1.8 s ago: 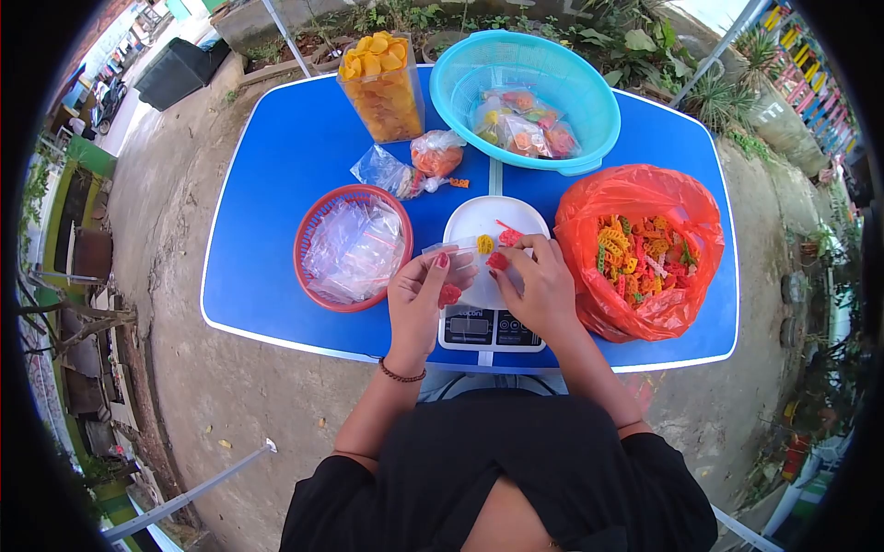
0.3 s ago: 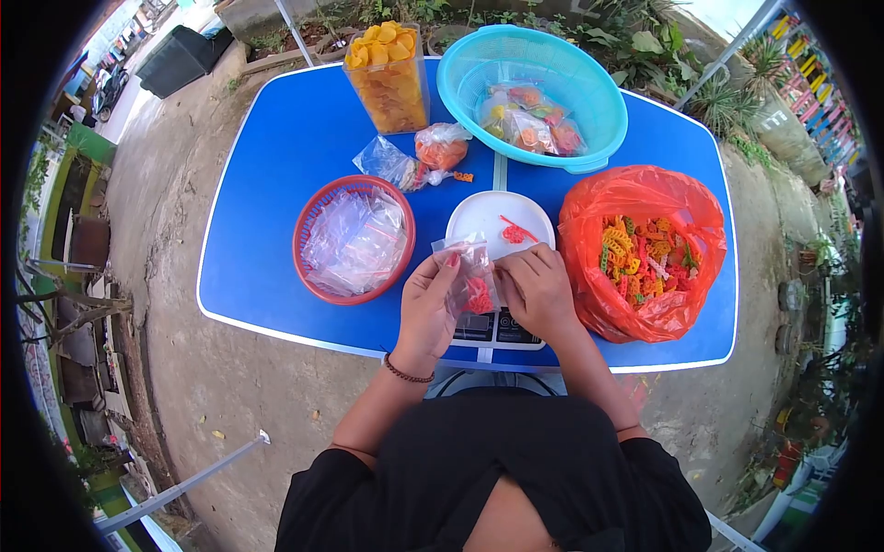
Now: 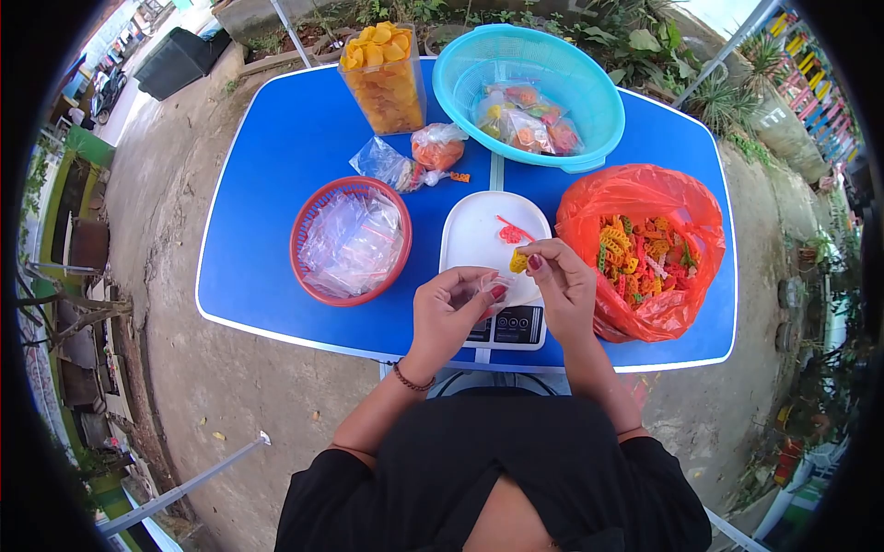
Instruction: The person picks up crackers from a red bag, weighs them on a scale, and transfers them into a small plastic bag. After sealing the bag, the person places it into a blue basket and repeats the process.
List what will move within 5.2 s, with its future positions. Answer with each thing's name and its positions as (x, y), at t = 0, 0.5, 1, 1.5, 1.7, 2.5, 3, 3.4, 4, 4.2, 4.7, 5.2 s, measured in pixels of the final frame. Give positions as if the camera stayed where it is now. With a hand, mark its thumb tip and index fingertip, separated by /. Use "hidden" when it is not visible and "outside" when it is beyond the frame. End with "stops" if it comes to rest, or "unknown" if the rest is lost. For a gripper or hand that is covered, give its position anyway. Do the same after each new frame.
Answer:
small clear zip bag: (483, 293) (479, 286) (470, 282) (491, 295) (495, 299) (497, 305) (491, 313) (487, 314) (496, 308) (495, 310) (507, 299) (496, 303)
yellow lattice cracker: (519, 261) (487, 278) (467, 288) hidden hidden hidden hidden hidden hidden hidden hidden hidden
red cracker with a long stem: (512, 232) (512, 232) (516, 257) (525, 256) (512, 268) (512, 279) (498, 304) hidden hidden hidden hidden hidden
left hand: (494, 289)/(491, 272) (477, 269)/(489, 260) (462, 263)/(474, 252) (495, 289)/(493, 272) (499, 290)/(500, 273) (497, 288)/(502, 272) (492, 282)/(503, 277) (490, 284)/(502, 280) (487, 277)/(503, 271) (491, 283)/(504, 271) (494, 294)/(495, 285) (493, 305)/(496, 302)
right hand: (530, 260)/(522, 255) (531, 259)/(527, 244) (522, 261)/(518, 249) (526, 265)/(535, 244) (518, 272)/(523, 251) (528, 266)/(530, 254) (516, 298)/(509, 281) (516, 314)/(514, 302) (510, 307)/(512, 292) (516, 299)/(519, 288) (532, 300)/(537, 294) (522, 303)/(528, 298)

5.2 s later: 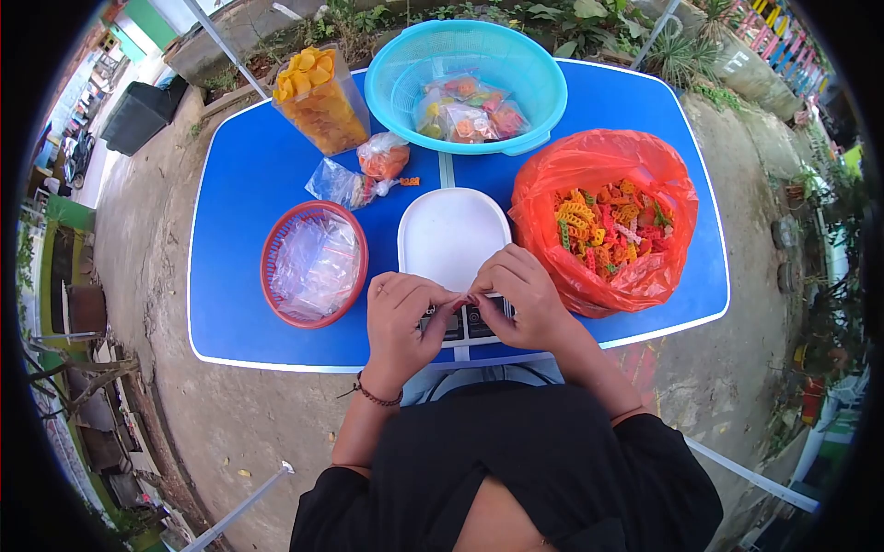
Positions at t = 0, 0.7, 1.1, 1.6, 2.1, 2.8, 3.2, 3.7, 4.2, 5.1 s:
small clear zip bag: (466, 299) (469, 304) (474, 284) (480, 152) (473, 108) stops
small clear zip bag: hidden hidden hidden hidden hidden (307, 267) (311, 274) (380, 250) (549, 269) (586, 287)
yellow lattice cracker: hidden hidden (453, 307) (468, 171) hidden hidden hidden hidden hidden hidden
red cracker with a long stem: hidden hidden (473, 290) (483, 158) hidden hidden hidden hidden hidden hidden
left hand: (451, 304)/(451, 301) (467, 309)/(460, 309) (443, 285)/(453, 278) (473, 210)/(468, 184) (482, 170)/(476, 130) (316, 294)/(298, 272) (314, 279)/(293, 260) (375, 250)/(381, 235) (556, 272)/(559, 261) (590, 288)/(598, 280)
right hand: (479, 297)/(482, 291) (482, 304)/(488, 299) (477, 306)/(492, 247) (502, 186)/(508, 176) (497, 150)/(486, 126) (337, 275)/(326, 252) (325, 267)/(322, 255) (397, 252)/(391, 236) (604, 256)/(598, 244) (616, 265)/(607, 251)

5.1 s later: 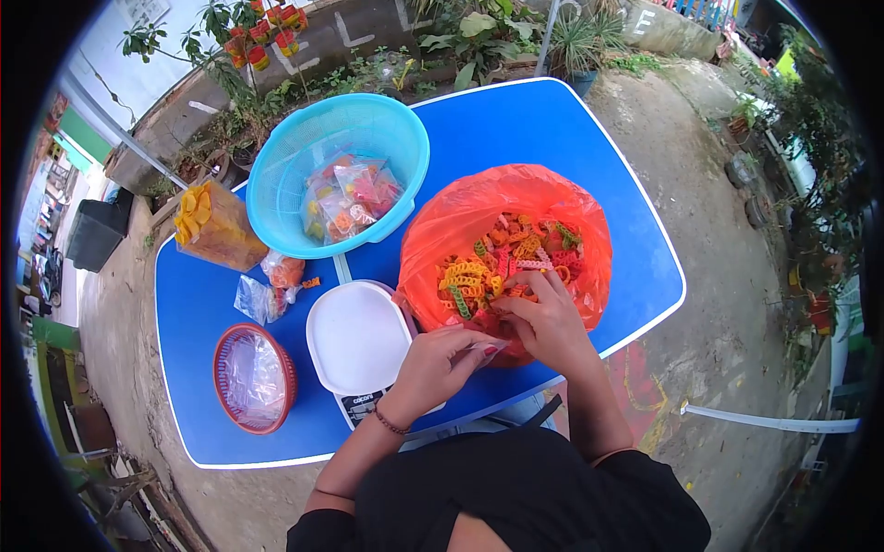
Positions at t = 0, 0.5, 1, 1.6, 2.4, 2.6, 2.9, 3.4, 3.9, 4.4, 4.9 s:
small clear zip bag: (482, 352) (465, 355) (454, 359) (465, 355) (468, 359) (461, 363) (461, 362) (432, 362) (427, 368) (343, 362) (312, 379)
pale beige lattice cracker: hidden hidden hidden hidden hidden hidden hidden hidden hidden (381, 339) (354, 346)
left hand: (485, 352)/(494, 340) (469, 336)/(475, 329) (453, 338)/(460, 331) (468, 338)/(476, 328) (469, 348)/(477, 335) (464, 349)/(472, 338) (463, 348)/(471, 338) (430, 346)/(442, 335) (424, 351)/(436, 341) (331, 356)/(337, 345) (304, 375)/(309, 365)
right hand: (517, 315)/(501, 306) (520, 301)/(519, 290) (530, 270)/(523, 256) (523, 253)/(518, 240) (501, 242)/(494, 230) (498, 247)/(490, 228) (505, 245)/(499, 230) (518, 251)/(510, 239) (524, 295)/(521, 284) (383, 335)/(384, 332) (362, 338)/(337, 320)

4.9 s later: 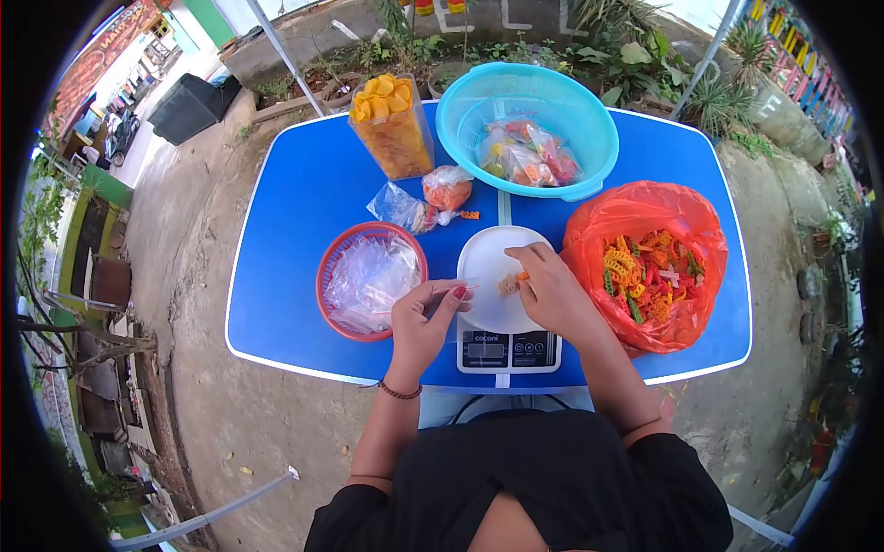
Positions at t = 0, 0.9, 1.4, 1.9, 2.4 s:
small clear zip bag: (463, 298) (618, 317) (535, 287) (478, 286) (593, 299)
yellow-orange cracker: hidden hidden (585, 278) (529, 284) hidden
left hand: (459, 291)/(464, 284) (626, 307)/(629, 303) (533, 280)/(535, 271) (474, 280)/(478, 274) (596, 286)/(604, 283)
right hand: (526, 278)/(512, 252) (665, 318)/(669, 298) (589, 290)/(592, 273) (536, 292)/(529, 277) (656, 284)/(653, 271)

